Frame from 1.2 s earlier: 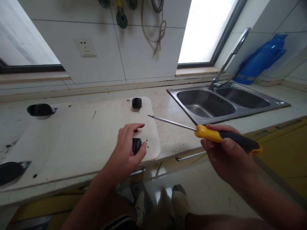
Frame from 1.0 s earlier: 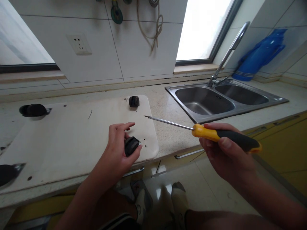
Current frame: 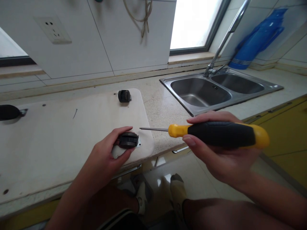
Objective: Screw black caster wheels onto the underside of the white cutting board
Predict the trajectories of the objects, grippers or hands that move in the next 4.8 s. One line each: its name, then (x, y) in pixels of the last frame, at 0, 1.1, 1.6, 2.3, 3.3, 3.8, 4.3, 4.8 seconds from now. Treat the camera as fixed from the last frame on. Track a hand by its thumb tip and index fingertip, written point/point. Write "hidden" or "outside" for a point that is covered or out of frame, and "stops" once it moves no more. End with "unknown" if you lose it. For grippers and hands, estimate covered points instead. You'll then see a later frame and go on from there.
yellow and black screwdriver: (197, 132) (184, 133) (179, 133) (127, 112) (134, 98) (134, 105) (131, 110) (138, 114)
left hand: (133, 146)/(131, 130) (132, 146)/(131, 130) (132, 145)/(131, 130) (134, 146)/(132, 129) (127, 150)/(129, 133) (124, 151)/(128, 132) (127, 150)/(128, 136) (126, 150)/(129, 136)
right hand: (179, 134)/(189, 124) (168, 139)/(178, 129) (164, 139)/(174, 125) (114, 111)/(89, 75) unknown

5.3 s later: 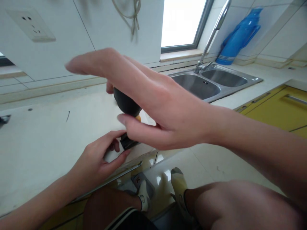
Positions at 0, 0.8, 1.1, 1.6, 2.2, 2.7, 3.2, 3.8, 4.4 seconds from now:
yellow and black screwdriver: (129, 104) (140, 100) (133, 101) (136, 98) (135, 107) (141, 98) (142, 96) (136, 105) hidden
right hand: (118, 110)/(72, 105) (129, 112)/(117, 91) (129, 112)/(115, 99) (126, 101)/(122, 97) unknown

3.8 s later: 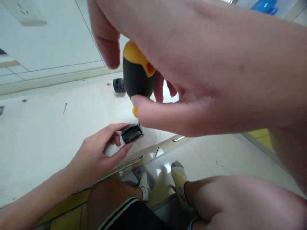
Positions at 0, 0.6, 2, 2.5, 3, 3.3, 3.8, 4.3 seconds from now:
yellow and black screwdriver: hidden hidden hidden (165, 85) (179, 84) (205, 75) (170, 142) (169, 145)
left hand: (129, 142)/(129, 127) (128, 142)/(133, 125) (128, 143)/(131, 126) (128, 143)/(132, 125) (126, 142)/(130, 125) (127, 143)/(131, 126) (81, 170)/(77, 157) outside

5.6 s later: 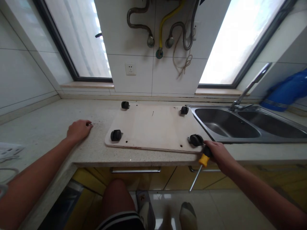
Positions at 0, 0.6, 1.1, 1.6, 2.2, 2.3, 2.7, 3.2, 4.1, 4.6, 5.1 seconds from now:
yellow and black screwdriver: (203, 161) (197, 165) (214, 151) (241, 124) (217, 111) (216, 111) (213, 112) (205, 112) (196, 116) (195, 114) (193, 116)
black caster wheel: (196, 140) (188, 139) stops
white cutting board with casters: (153, 126) (149, 125) (145, 124) stops
left hand: (98, 123)/(93, 127) (104, 114)/(100, 117) (180, 129)/(180, 131) (184, 132)/(186, 135) (184, 134)/(187, 137) (184, 135)/(186, 137) (183, 137)/(185, 137) (182, 137)/(183, 137) (181, 137)/(183, 137) (182, 137)/(183, 137) (184, 140)/(184, 137)
right hand: (200, 139)/(200, 143) (195, 138)/(194, 140) (229, 125)/(220, 131) (281, 103)/(266, 112) (237, 85)/(235, 92) unknown

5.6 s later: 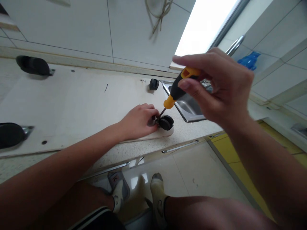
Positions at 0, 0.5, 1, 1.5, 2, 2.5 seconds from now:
right hand: (184, 81)/(179, 57) (179, 83)/(168, 63) (181, 80)/(177, 64) (178, 89)/(163, 64) (182, 85)/(180, 71) (192, 85)/(184, 51)

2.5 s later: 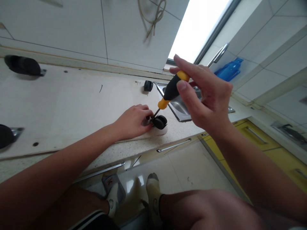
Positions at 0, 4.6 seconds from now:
yellow and black screwdriver: (169, 93) (212, 125)
right hand: (180, 87)/(172, 58) (228, 131)/(235, 108)

